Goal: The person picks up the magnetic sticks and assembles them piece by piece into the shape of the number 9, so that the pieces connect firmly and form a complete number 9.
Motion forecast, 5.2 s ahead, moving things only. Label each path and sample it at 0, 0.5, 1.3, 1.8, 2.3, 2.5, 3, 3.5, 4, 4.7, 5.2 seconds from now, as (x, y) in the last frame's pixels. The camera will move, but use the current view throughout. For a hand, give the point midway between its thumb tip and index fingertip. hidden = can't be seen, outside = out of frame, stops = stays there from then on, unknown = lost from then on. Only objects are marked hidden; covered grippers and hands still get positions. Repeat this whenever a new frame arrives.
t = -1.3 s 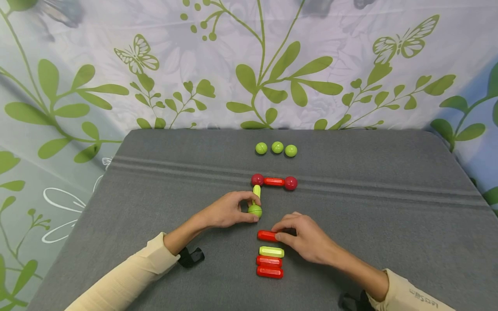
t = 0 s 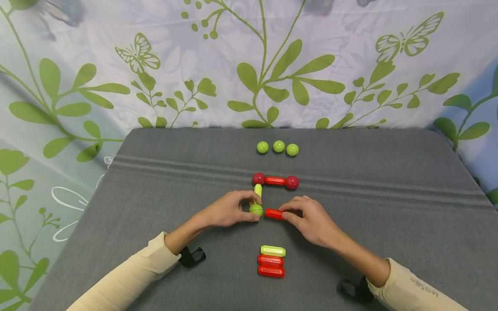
right hand: (283, 216) (282, 215) (282, 214) (283, 213) (292, 194) (298, 183) (301, 160) (296, 146) (295, 148) (296, 147) (296, 152)

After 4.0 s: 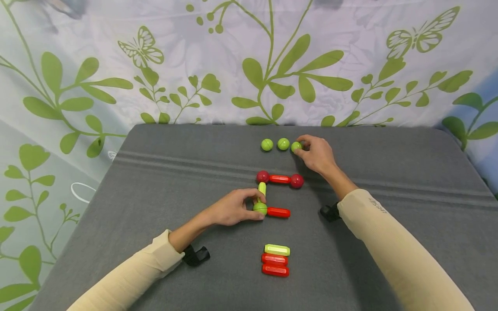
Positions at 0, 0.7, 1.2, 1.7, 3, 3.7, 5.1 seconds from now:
green magnetic ball: (296, 148) (297, 147) (298, 151) (300, 174) (298, 213) stops
right hand: (300, 146) (301, 145) (301, 150) (304, 175) (300, 215) stops

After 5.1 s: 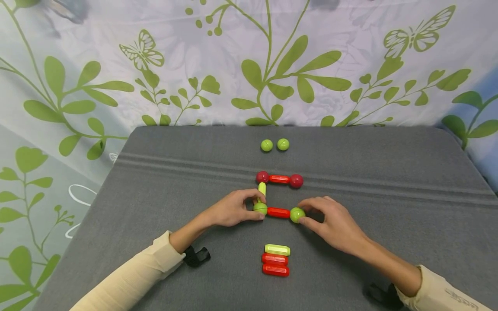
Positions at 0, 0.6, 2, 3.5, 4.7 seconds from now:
lime green magnetic stick: (278, 250) (278, 250) (285, 247) (297, 230) (303, 202)
right hand: (302, 215) (293, 232) (290, 247) (295, 228) (304, 199)

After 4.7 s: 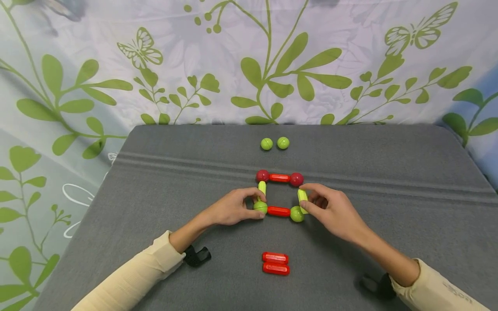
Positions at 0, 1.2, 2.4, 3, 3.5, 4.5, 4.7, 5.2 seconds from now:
right hand: (304, 198) (302, 192) (299, 193) (299, 193) (299, 193) (303, 204) (303, 211) (288, 243)

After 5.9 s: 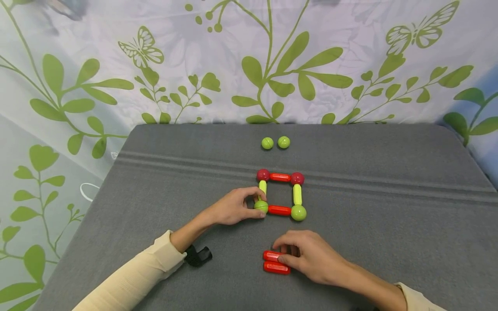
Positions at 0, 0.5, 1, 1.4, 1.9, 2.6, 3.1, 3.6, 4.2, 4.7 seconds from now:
red magnetic stick: (275, 257) (290, 252) (296, 253) (297, 250) (298, 248) (299, 245) (301, 242) (298, 236) (299, 228) (300, 228)
right hand: (278, 257) (293, 252) (296, 252) (295, 251) (295, 248) (297, 240) (299, 238) (298, 233) (301, 225) (301, 225)

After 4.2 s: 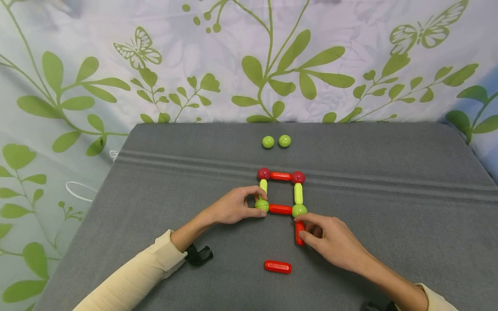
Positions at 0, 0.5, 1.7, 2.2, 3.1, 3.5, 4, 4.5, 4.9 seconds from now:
green magnetic ball: (285, 141) (285, 141) (285, 141) (285, 141) (286, 146) (286, 146) (286, 147) (289, 147) (290, 161)
right hand: (301, 230) (302, 230) (300, 177) (293, 148) (289, 145) (289, 145) (289, 145) (292, 147) (292, 161)

